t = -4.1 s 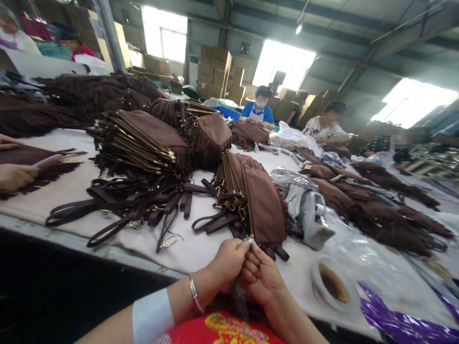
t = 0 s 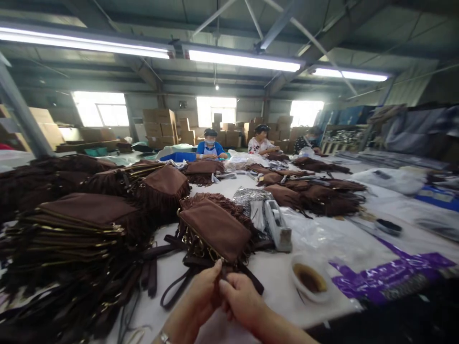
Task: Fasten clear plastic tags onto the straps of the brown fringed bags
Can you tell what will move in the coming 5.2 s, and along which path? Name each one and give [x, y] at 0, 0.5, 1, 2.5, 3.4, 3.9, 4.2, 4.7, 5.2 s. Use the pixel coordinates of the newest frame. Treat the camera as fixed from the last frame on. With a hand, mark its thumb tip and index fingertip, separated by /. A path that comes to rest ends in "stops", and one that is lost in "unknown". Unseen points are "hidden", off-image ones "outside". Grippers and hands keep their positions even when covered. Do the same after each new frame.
brown fringed bag: [215, 229] [215, 224] [209, 227] hidden hidden [206, 225] [205, 225] [207, 227] [205, 231]
small clear plastic sleeve: hidden hidden hidden hidden hidden hidden [316, 237] [269, 264] [229, 292]
left hand: [223, 261]/[230, 280] [223, 246]/[222, 260] [226, 254]/[226, 264] unknown
right hand: [218, 283]/[223, 301] [241, 236]/[237, 244] [250, 252]/[249, 241] [304, 232]/[307, 231] unknown

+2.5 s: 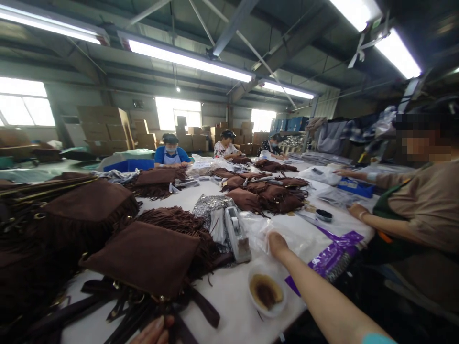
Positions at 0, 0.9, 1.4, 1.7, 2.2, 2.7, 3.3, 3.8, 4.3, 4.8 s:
brown fringed bag: hidden hidden [141, 262] [140, 263] [139, 267] [137, 272] [134, 275] [137, 274] [140, 272] [136, 275]
small clear plastic sleeve: hidden hidden hidden [271, 241] [218, 298] outside outside outside outside outside

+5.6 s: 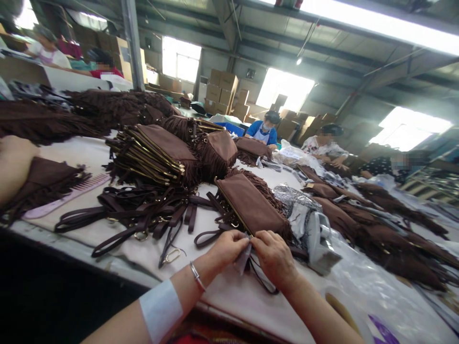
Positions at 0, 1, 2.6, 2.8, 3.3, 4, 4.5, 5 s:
small clear plastic sleeve: [244, 256] [245, 249] [247, 250] [247, 246] [246, 242] [250, 241] [247, 243] [244, 247]
left hand: [252, 240]/[250, 244] [247, 244]/[248, 252] [253, 240]/[245, 251] [253, 240]/[246, 251] [252, 238]/[246, 250] [257, 240]/[250, 250] [251, 240]/[248, 253] [246, 247]/[246, 258]
right hand: [255, 244]/[251, 244] [251, 242]/[252, 246] [250, 246]/[250, 250] [257, 248]/[253, 248] [342, 245]/[338, 250] [339, 261]/[338, 263] [316, 270]/[312, 275] [249, 246]/[248, 254]

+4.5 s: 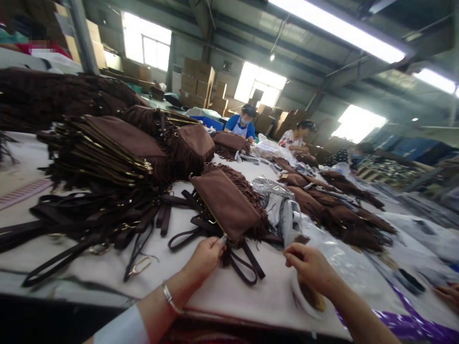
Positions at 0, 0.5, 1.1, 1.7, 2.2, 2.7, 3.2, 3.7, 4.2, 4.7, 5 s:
brown fringed bag: [227, 204] [223, 205] [224, 204] [224, 206] [227, 208] [227, 209] [225, 211] [222, 213] [224, 213] stops
small clear plastic sleeve: [222, 241] [219, 245] [219, 245] [222, 250] [225, 255] [224, 257] [224, 256] [224, 254] [223, 255] [224, 257] [223, 261]
left hand: [226, 237]/[224, 250] [221, 245]/[222, 256] [220, 248]/[221, 249] [219, 250]/[220, 259] [224, 260]/[221, 263] [224, 258]/[219, 265] [227, 258]/[224, 269] [226, 261]/[219, 270] [224, 256]/[221, 267] [230, 248]/[226, 260] [230, 246]/[227, 259]
right hand: [287, 255]/[283, 260] [224, 244]/[223, 252] [224, 242]/[226, 252] [227, 253]/[224, 256] [228, 260]/[225, 261] [230, 259]/[224, 261] [228, 258]/[222, 262] [225, 254]/[221, 256] [230, 252]/[216, 258] [232, 273]/[230, 284] [234, 275]/[231, 284]

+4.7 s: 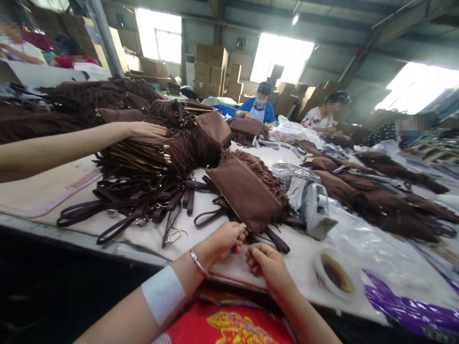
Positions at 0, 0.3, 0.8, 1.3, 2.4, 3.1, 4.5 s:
brown fringed bag: [245, 194] [246, 193] [246, 194] [248, 195] [274, 166] [258, 171] [258, 169]
small clear plastic sleeve: [244, 232] [243, 235] [240, 241] [238, 246] [258, 209] [234, 187] [228, 193]
left hand: [249, 225]/[246, 235] [249, 223]/[247, 234] [248, 232]/[245, 237] [248, 221]/[243, 232] [268, 155]/[263, 152] [245, 191]/[242, 196] [258, 223]/[253, 230]
right hand: [251, 246]/[250, 255] [254, 248]/[252, 256] [255, 251]/[253, 259] [256, 251]/[253, 260] [267, 222]/[268, 208] [267, 236]/[258, 244] [303, 199]/[301, 199]

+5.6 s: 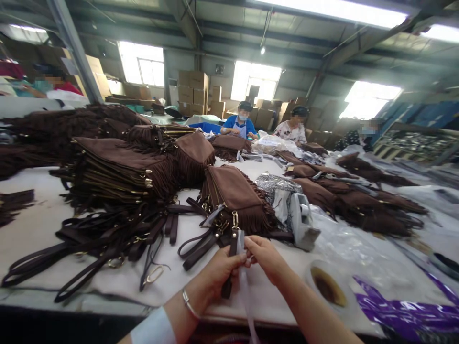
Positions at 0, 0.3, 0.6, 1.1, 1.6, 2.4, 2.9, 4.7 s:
long clear plastic sleeve: [245, 285] [244, 283] [243, 282] [253, 295] [258, 305] [257, 304] [257, 304] [265, 285]
left hand: [249, 257]/[248, 256] [242, 249]/[237, 251] [244, 247]/[238, 248] [242, 259]/[243, 258] [241, 231]/[240, 232] [238, 231]/[239, 233] [240, 234]/[240, 236] [234, 215]/[232, 218]
right hand: [245, 240]/[243, 248] [244, 242]/[243, 250] [253, 242]/[252, 250] [251, 252]/[256, 263] [250, 261]/[254, 272] [249, 264]/[254, 275] [249, 263]/[252, 274] [248, 241]/[247, 249]

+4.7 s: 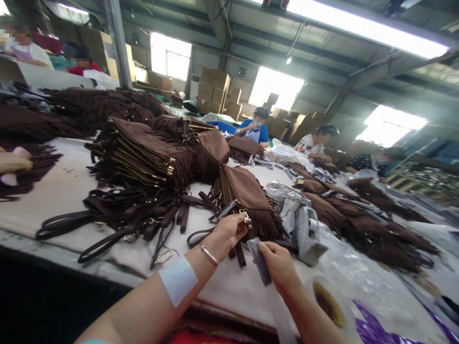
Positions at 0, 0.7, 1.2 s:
long clear plastic sleeve: [271, 287] [259, 252] [263, 257]
right hand: [260, 241]/[255, 250] [249, 217]/[246, 224] [255, 222]/[252, 229]

